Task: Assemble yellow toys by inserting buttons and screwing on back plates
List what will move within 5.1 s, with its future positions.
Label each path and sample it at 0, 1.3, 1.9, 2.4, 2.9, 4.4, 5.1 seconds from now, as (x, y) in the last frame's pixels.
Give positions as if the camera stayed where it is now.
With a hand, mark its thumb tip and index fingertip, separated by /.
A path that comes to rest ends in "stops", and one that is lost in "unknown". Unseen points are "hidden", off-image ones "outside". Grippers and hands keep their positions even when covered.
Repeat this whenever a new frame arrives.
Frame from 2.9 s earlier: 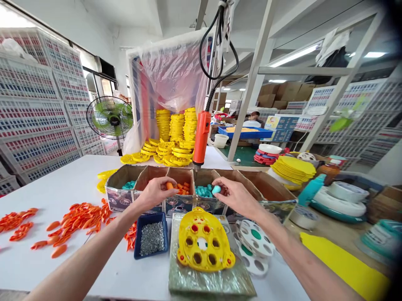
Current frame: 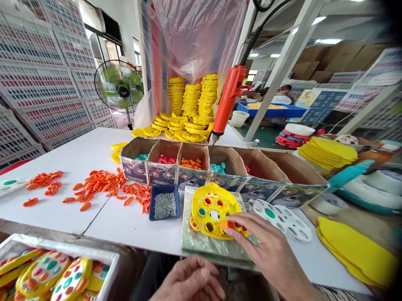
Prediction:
orange button: (230, 225) (209, 227) stops
red button: hidden hidden hidden hidden (167, 157) (228, 227) (225, 227)
left hand: (207, 269)/(216, 275) (140, 149)/(143, 149) unknown
right hand: (228, 231)/(224, 222) (177, 149)/(174, 148) (158, 168)/(159, 165) (157, 163)/(158, 159) (167, 158)/(163, 154) (228, 231)/(226, 223) (226, 229)/(222, 230)

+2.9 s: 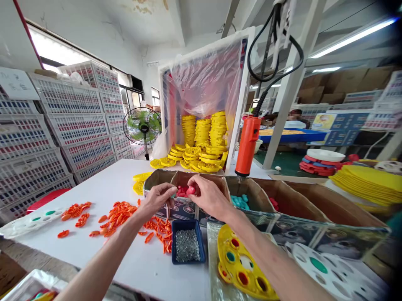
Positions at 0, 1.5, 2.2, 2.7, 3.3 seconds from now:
red button: (191, 191) (270, 281) (265, 282) (265, 281) (268, 284)
teal button: hidden outside outside outside (281, 273)
left hand: (178, 188)/(177, 195) outside outside outside outside
right hand: (192, 192)/(188, 188) (271, 286)/(265, 274) (268, 283)/(262, 284) (269, 282)/(261, 280) (284, 279)/(281, 274)

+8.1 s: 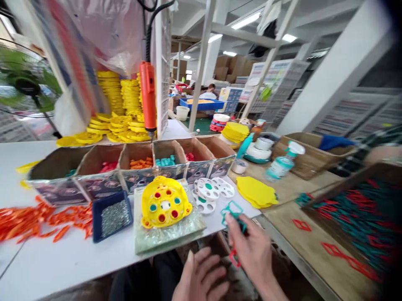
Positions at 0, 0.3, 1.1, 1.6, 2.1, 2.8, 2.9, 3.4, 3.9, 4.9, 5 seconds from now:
teal plastic frame: (234, 214) (186, 241) (173, 253) (169, 220) (168, 219) (168, 220) (168, 220) (164, 221) stops
teal plastic frame: hidden hidden (155, 296) (149, 289) (147, 289) (148, 289) (147, 288) (145, 274) (156, 251) (172, 199) (171, 199)
red plastic frame: (234, 258) (185, 272) (161, 275) (140, 263) (138, 262) (139, 262) (139, 260) (148, 254) (138, 258) (144, 262) (144, 261)
right hand: (229, 215)/(229, 228) (184, 246)/(179, 249) (178, 256)/(175, 244) (172, 218)/(171, 219) (167, 213)/(168, 216) (168, 212)/(161, 218) (168, 213)/(160, 219) (149, 277)/(150, 253) (165, 243)/(152, 241) (170, 204)/(176, 195) (171, 204)/(174, 194)

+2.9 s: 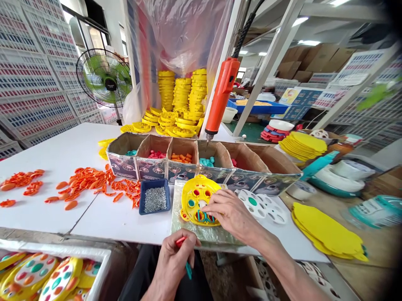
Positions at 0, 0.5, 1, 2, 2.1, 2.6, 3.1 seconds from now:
teal plastic frame: (188, 268) (187, 255) (200, 240) (214, 198) stops
red plastic frame: (180, 241) (189, 240) (181, 239) (184, 245) (184, 244) (184, 244) (190, 247)
left hand: (196, 230)/(201, 248) (186, 221)/(193, 231) (195, 232)/(196, 245) (191, 224)/(198, 243) (191, 224)/(198, 243) (191, 223)/(198, 244) (193, 230)/(197, 230)
right hand: (208, 210)/(199, 213) (192, 260)/(193, 240) (208, 237)/(196, 230) (211, 203)/(218, 196) (212, 203)/(216, 195) (212, 201)/(211, 195) (204, 239)/(202, 220)

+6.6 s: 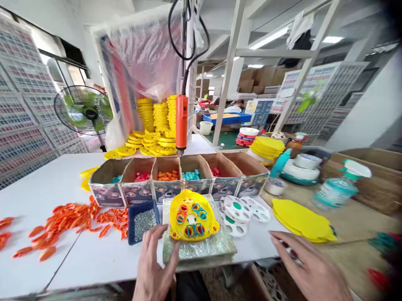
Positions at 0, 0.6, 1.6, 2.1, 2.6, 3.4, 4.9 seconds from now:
yellow back plate: (303, 218) (303, 218) (274, 235) (255, 246) (196, 260) (188, 218) (191, 216)
left hand: (174, 243)/(170, 229) (183, 238)/(178, 219) (180, 239)/(172, 216) unknown
right hand: (280, 247)/(273, 237) (260, 220)/(261, 211) unknown

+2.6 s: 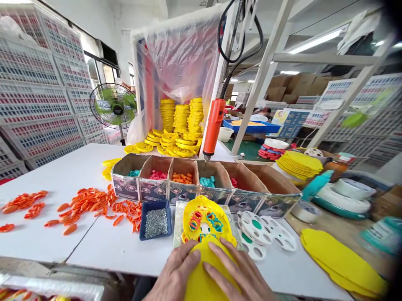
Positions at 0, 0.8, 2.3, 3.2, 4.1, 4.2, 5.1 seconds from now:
yellow back plate: (209, 272) (200, 219) (204, 218) (206, 217) (208, 217) (206, 217) (204, 218)
left hand: (193, 255)/(197, 247) (190, 207)/(191, 200) (193, 207)/(196, 200) (193, 204)/(198, 196) (194, 207)/(197, 197) (194, 207)/(197, 197) (200, 197)/(202, 198)
right hand: outside/(205, 267) (212, 257)/(199, 209) (212, 257)/(200, 207) (218, 254)/(204, 212) (214, 252)/(209, 210) (205, 241)/(202, 205) (201, 238)/(198, 209)

